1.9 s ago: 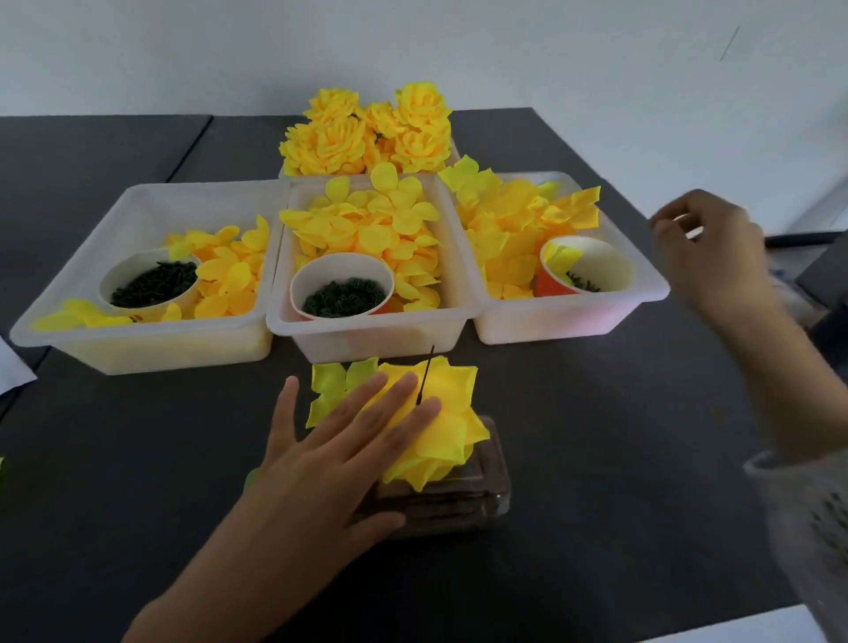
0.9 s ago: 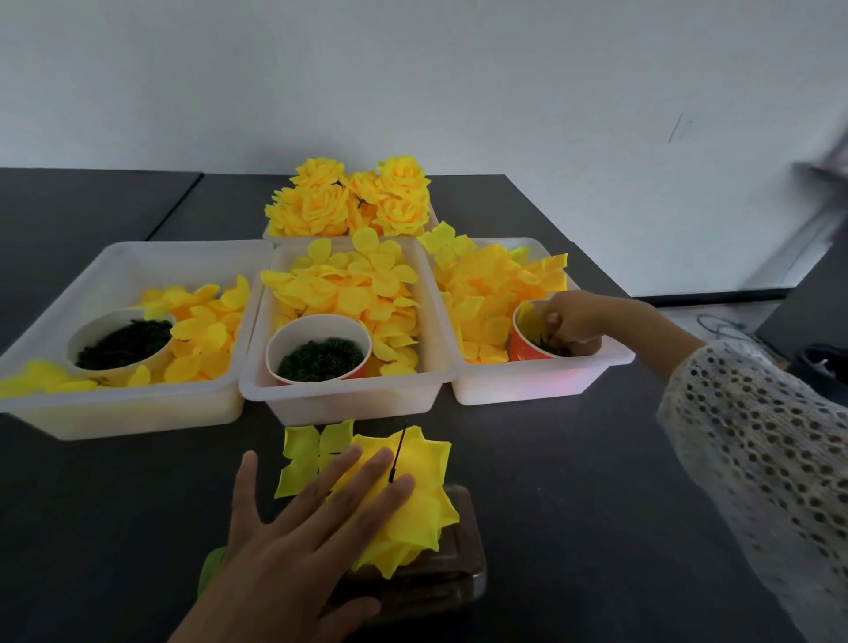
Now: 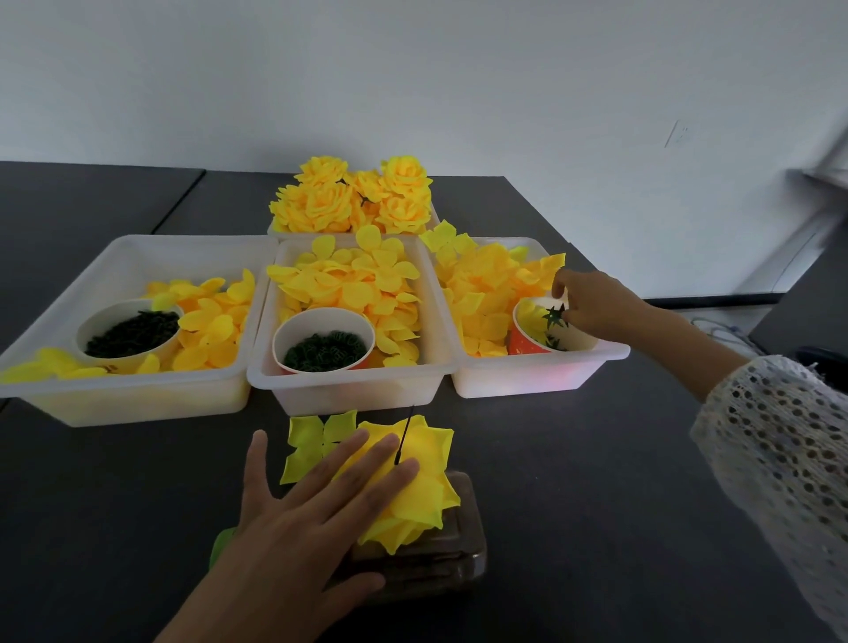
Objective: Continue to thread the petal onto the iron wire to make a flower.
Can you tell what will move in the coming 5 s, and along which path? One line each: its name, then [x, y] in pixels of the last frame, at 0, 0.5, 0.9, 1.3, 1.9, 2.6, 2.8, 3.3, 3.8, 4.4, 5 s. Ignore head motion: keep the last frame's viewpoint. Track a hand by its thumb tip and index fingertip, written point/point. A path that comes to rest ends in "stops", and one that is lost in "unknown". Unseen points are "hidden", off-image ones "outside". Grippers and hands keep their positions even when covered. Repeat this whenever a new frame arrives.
green star-shaped calyx: [555, 316] [542, 319] [567, 307] [392, 382] [404, 414] [397, 461] [399, 463] [395, 462] [394, 470] stops
left hand: [388, 582]/[402, 453] [380, 607]/[405, 463] [386, 588]/[411, 453] [388, 579]/[413, 453] [395, 571]/[413, 453] [391, 570]/[409, 451] [386, 581]/[417, 472] [401, 604]/[419, 476] [398, 583]/[424, 496] [388, 464]/[386, 465] [386, 474]/[382, 484]
right hand: [568, 311]/[559, 299] [561, 306]/[574, 320] [588, 297]/[580, 299] [400, 376]/[403, 376] [424, 435]/[410, 410] [385, 449]/[387, 449] [380, 453]/[390, 455] [379, 440]/[395, 457] [385, 448]/[402, 470] [389, 453]/[396, 469] [391, 465]/[397, 477]

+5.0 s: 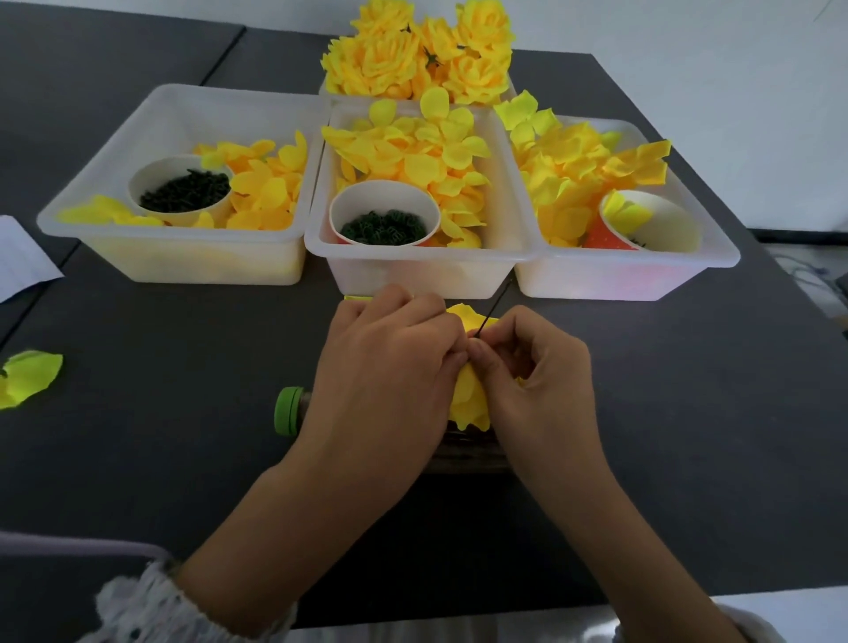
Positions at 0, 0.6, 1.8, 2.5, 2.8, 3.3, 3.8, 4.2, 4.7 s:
yellow fabric rose: [466, 371] [457, 351] [566, 317] [582, 315] [583, 318] [579, 311] [578, 314] [566, 306] [549, 308]
thin iron wire: [492, 310] [492, 310] [462, 319] [433, 310] [452, 331] [451, 317] [430, 342] [441, 363] [439, 331]
left hand: [458, 348]/[453, 358] [396, 279]/[426, 273] [454, 359]/[488, 372] [456, 277]/[459, 341] [481, 303]/[464, 379] [481, 358]/[508, 360] [448, 394]/[470, 374] [448, 403]/[476, 382] [448, 396]/[471, 376]
right hand: [461, 342]/[468, 353] [453, 318]/[474, 328] [554, 333]/[542, 316] [552, 339]/[563, 337] [561, 340]/[562, 332] [550, 333]/[557, 329] [554, 335]/[557, 328] [540, 335]/[548, 332] [544, 315]/[528, 294]

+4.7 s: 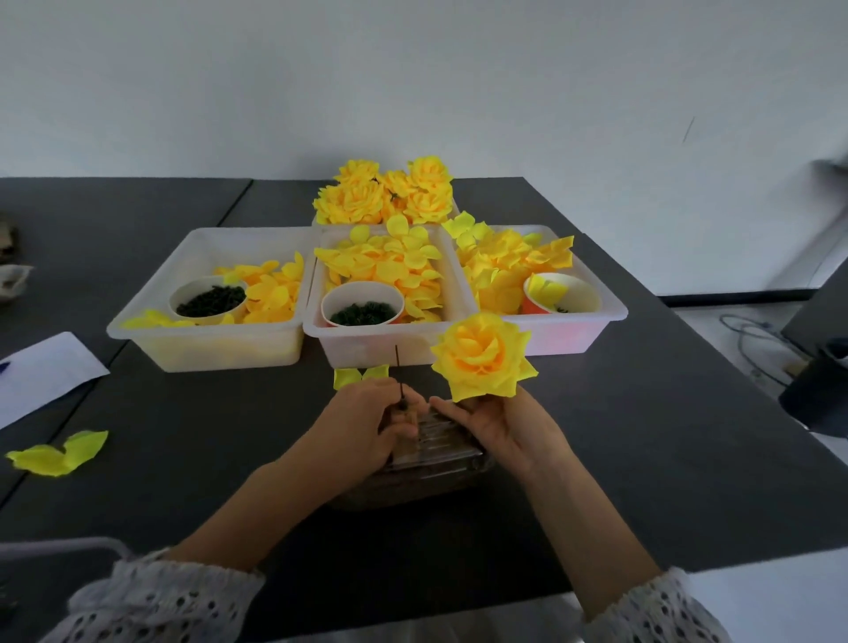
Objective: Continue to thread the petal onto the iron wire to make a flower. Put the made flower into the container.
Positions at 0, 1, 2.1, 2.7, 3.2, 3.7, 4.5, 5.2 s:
yellow fabric rose: [482, 357] hidden hidden [388, 161] stops
small dark green plastic bead: hidden hidden hidden hidden hidden hidden [252, 233] [398, 316]

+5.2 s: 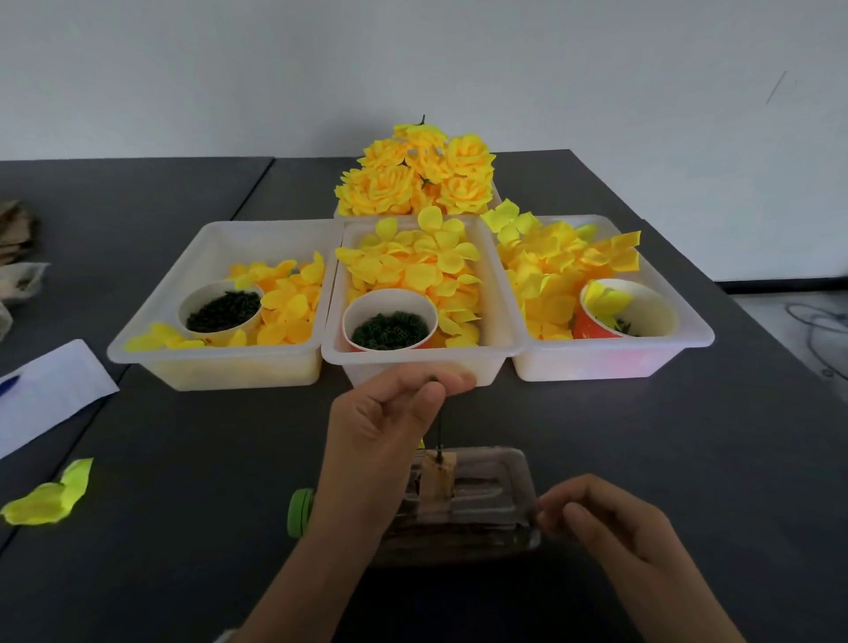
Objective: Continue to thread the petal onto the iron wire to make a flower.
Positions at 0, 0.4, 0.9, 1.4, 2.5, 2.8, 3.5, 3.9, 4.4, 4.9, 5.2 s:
small dark green plastic bead: [435, 381] [448, 379] [437, 378] [439, 417] [433, 457] stops
small yellow petal piece: hidden hidden hidden hidden [299, 279] [303, 256] [442, 363] [434, 370] [437, 358] [458, 363] [460, 368]
left hand: [439, 386]/[460, 383] [450, 387]/[469, 381] [448, 382]/[456, 370] [447, 426]/[463, 421] [304, 280]/[287, 270] [279, 227]/[317, 233] [427, 329]/[442, 295] [402, 322]/[440, 316] [449, 338]/[430, 294] [457, 334]/[431, 289] [412, 342]/[414, 314]
right hand: [561, 513]/[540, 518] [551, 513]/[530, 522] [551, 512]/[531, 520] [548, 515]/[529, 522] [546, 533]/[534, 556] [532, 496]/[512, 507] [460, 368]/[469, 376] [439, 400]/[451, 403] [447, 395]/[468, 383] [479, 362]/[476, 372] [502, 354]/[478, 363]

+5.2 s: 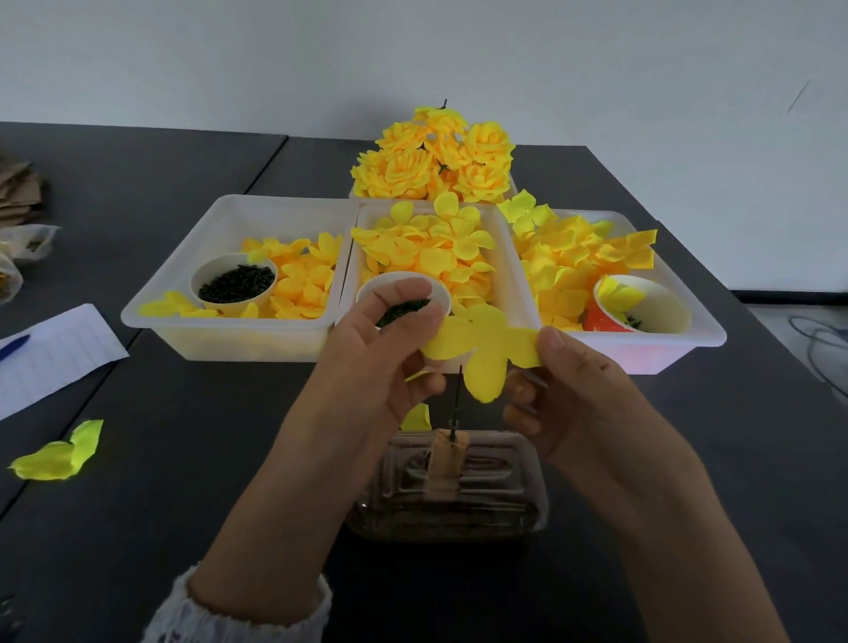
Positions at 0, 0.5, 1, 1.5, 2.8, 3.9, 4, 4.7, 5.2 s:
small yellow petal piece: [485, 345] [468, 374] [455, 376] [457, 381] [449, 433] stops
left hand: [442, 314]/[441, 290] [423, 357]/[430, 327] [412, 366]/[424, 341] [417, 382]/[429, 357] [463, 385]/[484, 371] [490, 410]/[480, 453] stops
right hand: [529, 332]/[501, 342] [508, 361]/[487, 376] [495, 361]/[481, 387] [496, 365]/[484, 389] [498, 430]/[500, 441] [400, 314]/[366, 309] [396, 318]/[367, 310] [457, 364]/[464, 345] [457, 371]/[469, 354]

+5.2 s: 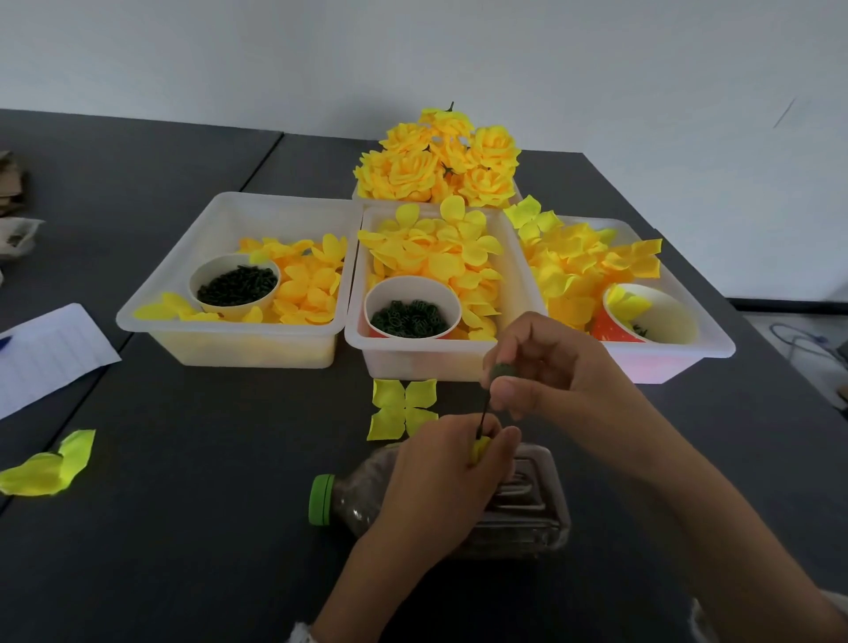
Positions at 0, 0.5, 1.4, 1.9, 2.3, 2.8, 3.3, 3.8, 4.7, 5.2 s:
small yellow petal piece: [480, 449] [479, 450] [473, 460] [479, 456] [478, 454] [483, 473] stops
green plastic cup-shaped spacer: [502, 374] [491, 394] [477, 446] stops
large yellow petal piece: hidden hidden hidden [462, 221] [459, 214] [499, 220] [489, 386] [497, 391] stops
left hand: [515, 427]/[500, 464] [512, 424]/[495, 468] [511, 450]/[492, 448] [510, 445]/[489, 451] [516, 446]/[491, 452] [508, 414]/[467, 344] [448, 362]/[464, 412] [435, 371]/[467, 432] [430, 386]/[462, 453] [435, 389]/[456, 451]
right hand: [488, 386]/[497, 368] [480, 404]/[485, 389] [456, 441]/[470, 447] [470, 289]/[459, 271] [468, 269]/[461, 232] [510, 214]/[505, 203] [529, 372]/[510, 348] [541, 371]/[528, 345] [533, 366]/[539, 351] [540, 351]/[546, 336]

